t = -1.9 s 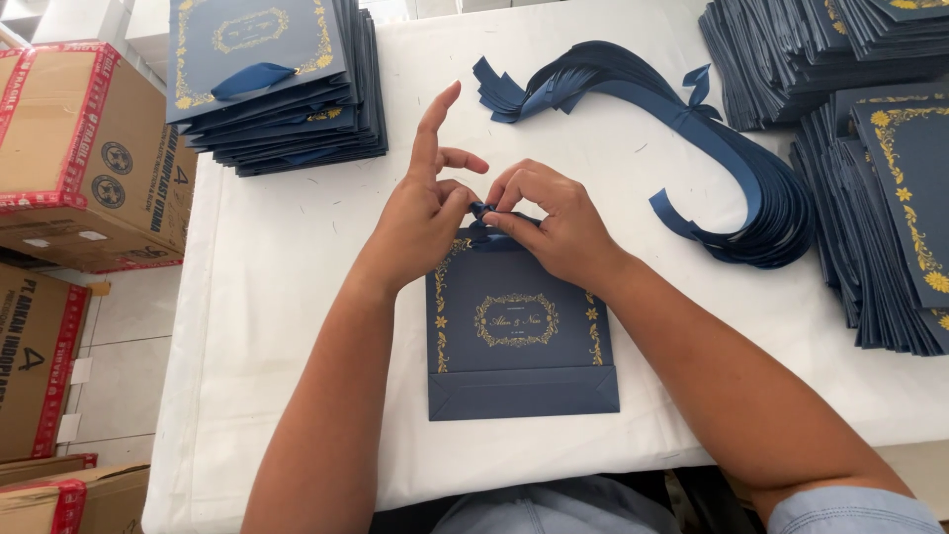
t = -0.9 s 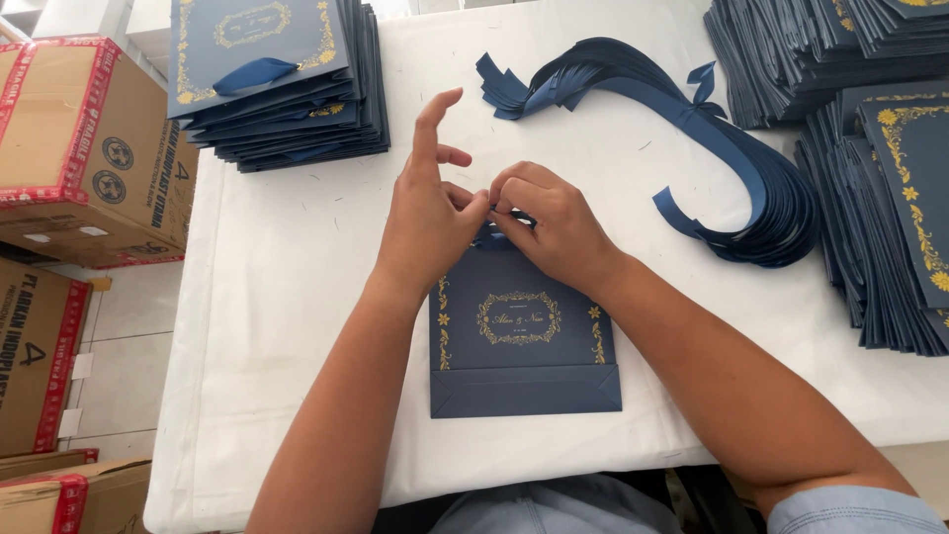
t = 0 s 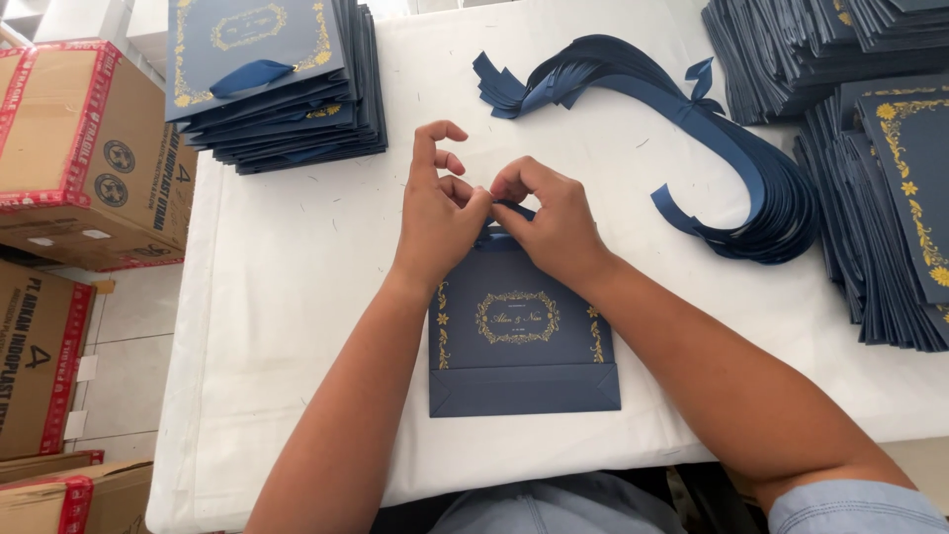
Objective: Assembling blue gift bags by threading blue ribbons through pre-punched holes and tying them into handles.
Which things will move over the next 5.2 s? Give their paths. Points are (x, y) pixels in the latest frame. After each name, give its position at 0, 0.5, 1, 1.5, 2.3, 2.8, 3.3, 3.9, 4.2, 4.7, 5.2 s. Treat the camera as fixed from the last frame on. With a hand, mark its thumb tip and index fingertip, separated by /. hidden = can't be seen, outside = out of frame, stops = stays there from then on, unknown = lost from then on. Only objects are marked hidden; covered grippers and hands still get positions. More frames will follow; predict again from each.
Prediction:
blue satin ribbon handle: (501, 217) (500, 215) (497, 202) (492, 211) (506, 194) (507, 198) (505, 203) (496, 189) (491, 181) (498, 181) (499, 183)
left hand: (474, 198)/(460, 138) (473, 203)/(452, 164) (465, 189)/(438, 115) (471, 205)/(458, 134) (503, 186)/(501, 179) (505, 191)/(499, 182) (502, 189)/(505, 186) (481, 172)/(490, 178) (468, 159)/(477, 164) (480, 167)/(495, 162) (486, 174)/(485, 150)
right hand: (487, 206)/(497, 195) (484, 212)/(491, 194) (491, 188)/(490, 177) (490, 205)/(489, 193) (507, 183)/(503, 181) (507, 190)/(510, 186) (509, 192)/(516, 187) (501, 197)/(501, 197) (504, 187)/(503, 199) (512, 184)/(496, 197) (510, 183)/(494, 195)

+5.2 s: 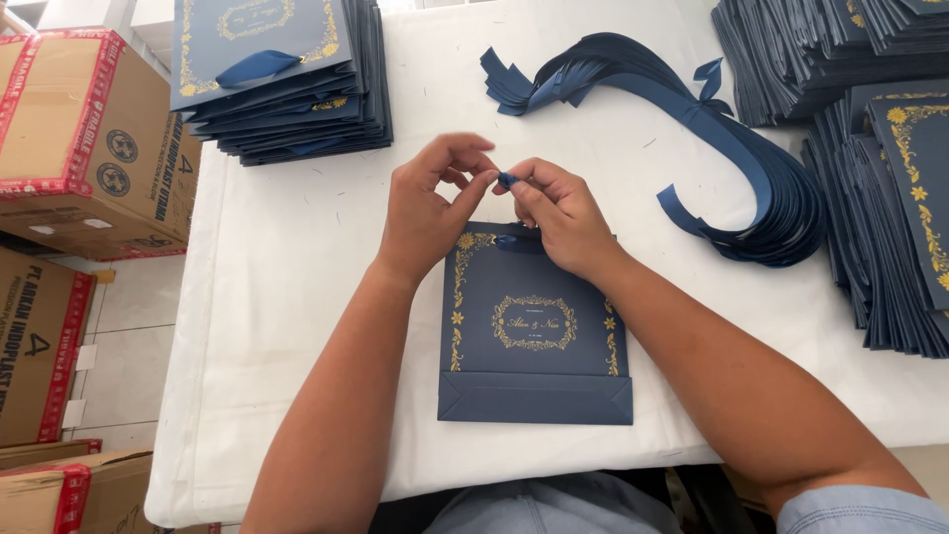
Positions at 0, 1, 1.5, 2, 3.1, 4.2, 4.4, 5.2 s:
blue satin ribbon handle: (506, 181) (513, 188) (517, 173) (528, 188) (529, 195) (510, 175) (508, 179) (515, 191)
left hand: (493, 171)/(493, 147) (502, 174)/(496, 128) (513, 175)/(528, 143) (524, 199)/(527, 217) (520, 198)/(528, 218) (510, 173)/(517, 175) (491, 170)/(506, 172) (516, 182)/(523, 198)
right hand: (517, 181)/(501, 193) (517, 188)/(509, 200) (518, 179)/(514, 178) (512, 205)/(514, 184) (515, 205)/(518, 187) (512, 202)/(522, 173) (531, 190)/(525, 188) (529, 180)/(525, 176)

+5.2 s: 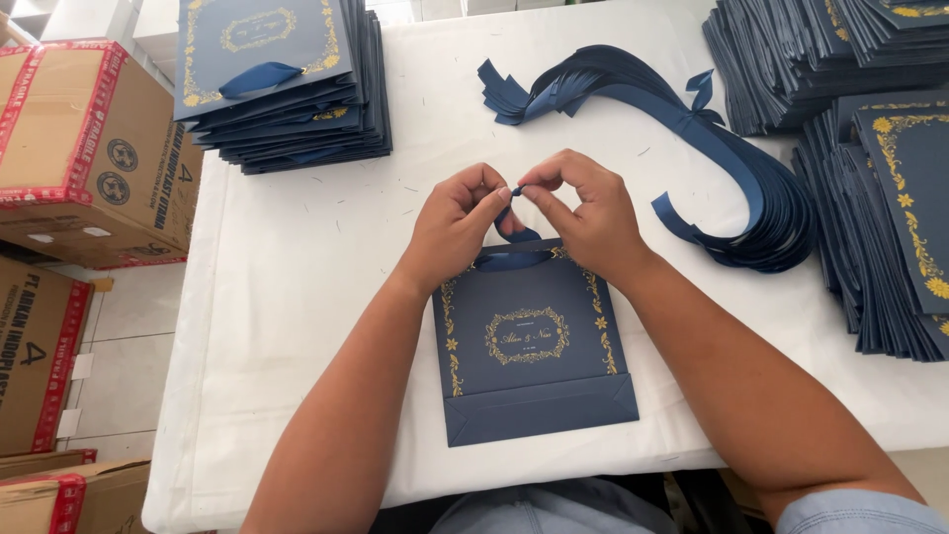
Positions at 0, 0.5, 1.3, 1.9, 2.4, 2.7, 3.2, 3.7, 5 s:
navy gift bag with gold print: (529, 338) (529, 338) (529, 338) (529, 338) (533, 320) (554, 243) (554, 267) (550, 248) (476, 262)
blue satin ribbon handle: (513, 197) (523, 209) (522, 215) (497, 174) (550, 193) (646, 210) (540, 237) hidden (463, 207)
left hand: (514, 189)/(521, 204) (516, 199)/(518, 211) (518, 202)/(522, 214) (461, 160)/(478, 177) (475, 254)/(462, 242) (486, 296)/(443, 288) (519, 344)/(476, 356) (530, 353)/(473, 368) (385, 226)/(297, 140)
right hand: (527, 187)/(523, 183) (519, 210)/(522, 203) (524, 205)/(522, 204) (528, 185)/(531, 189) (564, 193)/(575, 149) (710, 178)/(747, 164) (542, 310)/(559, 326) (524, 299)/(537, 295) (570, 188)/(624, 59)

